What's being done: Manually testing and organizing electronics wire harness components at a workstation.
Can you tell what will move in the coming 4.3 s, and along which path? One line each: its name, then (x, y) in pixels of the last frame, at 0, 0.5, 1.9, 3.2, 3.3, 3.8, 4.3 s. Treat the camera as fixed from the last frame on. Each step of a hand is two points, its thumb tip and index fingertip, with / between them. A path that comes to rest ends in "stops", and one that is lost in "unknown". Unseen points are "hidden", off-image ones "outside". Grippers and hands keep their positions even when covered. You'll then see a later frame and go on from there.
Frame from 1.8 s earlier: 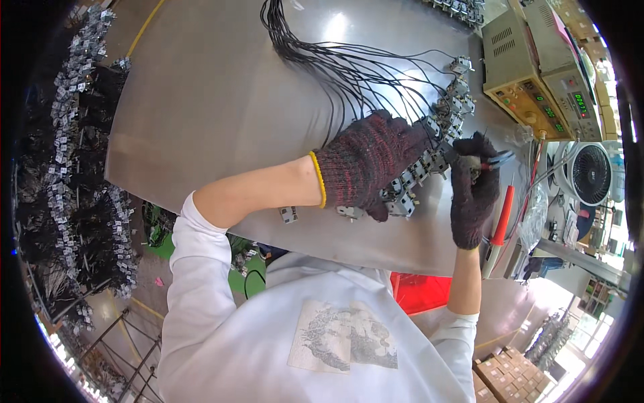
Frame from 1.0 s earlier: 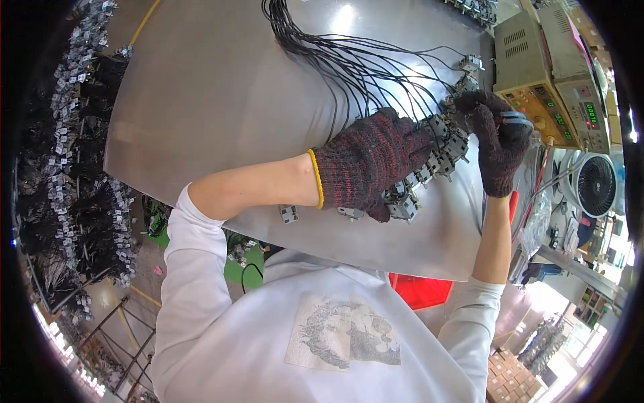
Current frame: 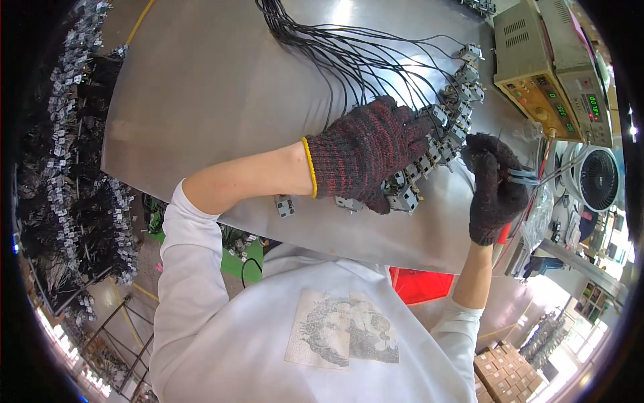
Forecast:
test probe with gray leads: (503, 171) (504, 167) (479, 157) (479, 188) (466, 179) (465, 176) (469, 172)
left hand: (381, 189)/(416, 140) (382, 189)/(413, 139) (386, 185)/(421, 138) (390, 184)/(429, 146) (389, 185)/(426, 146) (392, 184)/(425, 144) (393, 197)/(413, 163)
right hand: (479, 155)/(483, 138) (483, 151)/(484, 133) (457, 155)/(464, 134) (455, 173)/(454, 153) (451, 171)/(451, 151) (457, 167)/(454, 150) (455, 167)/(454, 148)

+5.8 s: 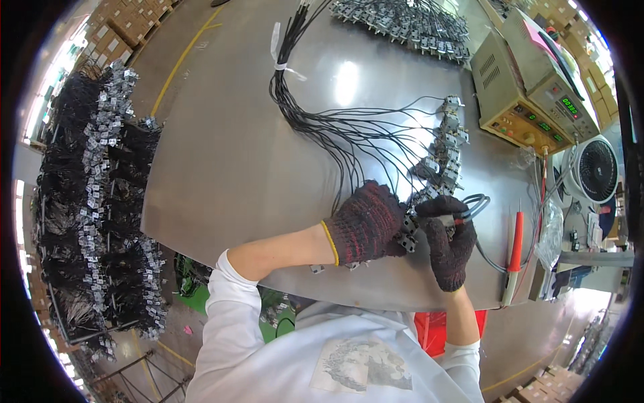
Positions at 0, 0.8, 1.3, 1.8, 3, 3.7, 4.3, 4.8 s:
black wire harness bundle with metal switches: (392, 151) (389, 138) (387, 134) (390, 145) (398, 128) stops
test probe with gray leads: (448, 219) (464, 229) (442, 219) (440, 217) (471, 199) (464, 205) (467, 216) (453, 213)
left hand: (398, 250)/(384, 224) (389, 230)/(379, 207) (384, 234)/(377, 204) (323, 259)/(390, 217) (382, 232)/(407, 206) (396, 228)/(409, 202) (398, 232)/(412, 200) (383, 244)/(413, 190)
right hand: (430, 219)/(433, 206) (442, 219)/(436, 204) (426, 223)/(423, 206) (425, 225)/(425, 207) (454, 212)/(451, 193) (444, 207)/(444, 191) (453, 218)/(451, 198) (444, 214)/(444, 193)

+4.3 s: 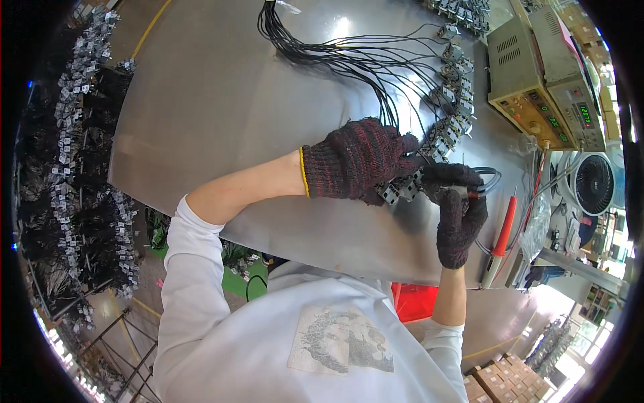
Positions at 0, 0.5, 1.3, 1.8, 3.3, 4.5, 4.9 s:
black wire harness bundle with metal switches: (404, 83) (400, 83) (377, 82) (390, 89) (414, 84) stops
test probe with gray leads: (463, 190) (448, 184) (440, 168) (450, 176) (465, 183) (460, 194) (446, 219)
left hand: (387, 195)/(406, 163) (370, 206)/(411, 153) (335, 202)/(375, 129) (369, 217)/(398, 165) (395, 210)/(432, 170) (399, 211)/(438, 174) (397, 215)/(425, 166)
right hand: (449, 190)/(448, 169) (439, 184)/(440, 163) (421, 168)/(426, 150) (428, 179)/(434, 158) (440, 182)/(451, 159) (436, 191)/(448, 166) (424, 216)/(432, 193)

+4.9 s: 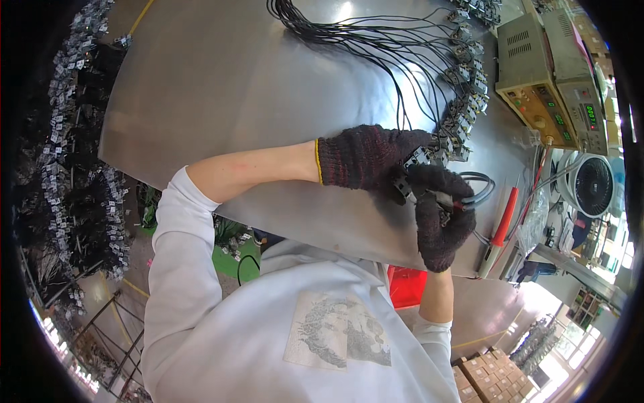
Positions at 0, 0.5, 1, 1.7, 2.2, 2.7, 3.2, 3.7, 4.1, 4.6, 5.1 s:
black wire harness bundle with metal switches: (423, 63) (421, 64) (415, 66) (423, 71) (454, 105) (458, 106) outside outside stops
test probe with gray leads: (450, 203) (450, 202) (489, 202) (491, 179) (491, 179) (491, 179) (491, 179) (491, 179) (491, 179) (491, 179) hidden
left hand: (397, 196)/(428, 146) (394, 195)/(431, 141) (397, 195)/(430, 138) (393, 82)/(382, 43) (430, 103)/(429, 91) (418, 11)/outside (418, 26)/(419, 16) (383, 72)/(372, 73) (344, 102)/(331, 99) (202, 142)/(193, 146) (209, 225)/(206, 224)
right hand: (427, 198)/(436, 174) (431, 196)/(435, 173) (470, 195)/(473, 177) (503, 154)/(518, 146) (436, 111)/(440, 58) (445, 95)/(450, 85) outside (393, 88)/(399, 66) (376, 86)/(380, 64) (380, 98)/(382, 75) (378, 94)/(376, 73)

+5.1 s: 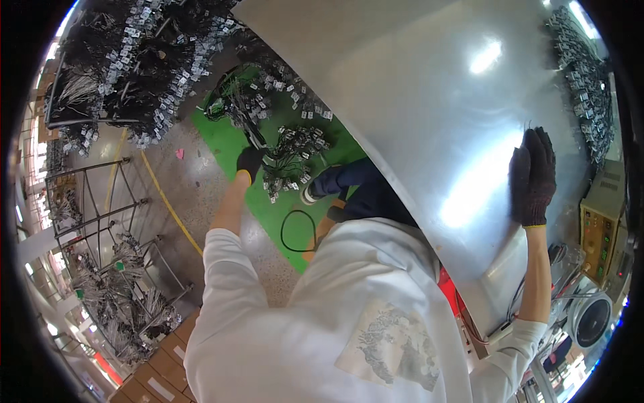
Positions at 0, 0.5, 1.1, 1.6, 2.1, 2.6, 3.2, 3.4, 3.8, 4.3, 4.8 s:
black wire harness bundle with metal switches: (282, 166) (275, 161) (274, 188) (285, 184) (295, 178) (290, 202) (290, 203) (291, 193) (276, 176) (267, 221) (265, 223)
left hand: (261, 154)/(257, 151) (268, 174)/(267, 167) (273, 209)/(266, 200) (278, 189)/(283, 186) (293, 180)/(297, 184) (283, 217)/(281, 215) (281, 216)/(280, 208) (268, 199)/(269, 185) (249, 160)/(256, 156) (231, 220)/(226, 217) (230, 212)/(232, 206)
right hand: (524, 150)/(531, 134) (525, 146)/(529, 127) (525, 145)/(529, 127) (527, 148)/(531, 130) (519, 146)/(526, 129) (519, 147)/(526, 129) (519, 155)/(525, 136) (520, 153)/(527, 133) (522, 156)/(529, 136) (514, 154)/(520, 133) (511, 157)/(518, 133)

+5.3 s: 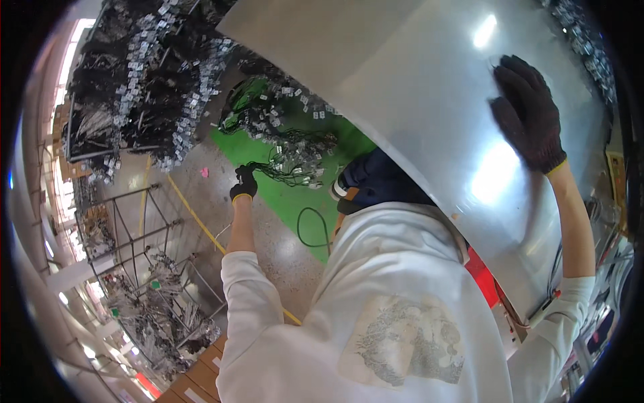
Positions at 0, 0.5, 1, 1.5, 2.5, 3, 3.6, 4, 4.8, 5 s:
black wire harness bundle with metal switches: (280, 171) (253, 189) (227, 185) (273, 206) (282, 187) (299, 206) (304, 209) (306, 203) (308, 200) (291, 208)
left hand: (234, 180)/(235, 171) (215, 186)/(216, 175) (219, 196)/(214, 200) (242, 210)/(246, 201) (255, 209)/(255, 206) (278, 221)/(284, 223) (299, 189)/(290, 184) (304, 168)/(305, 164) (305, 173)/(307, 171) (298, 180)/(301, 179)
right hand: (508, 100)/(507, 71) (503, 105)/(501, 74) (500, 103)/(496, 74) (503, 120)/(498, 87) (502, 117)/(498, 86) (504, 105)/(494, 80) (462, 73)/(450, 47) (409, 39)/(389, 19) (384, 20)/(368, 7) (377, 16)/(362, 4)

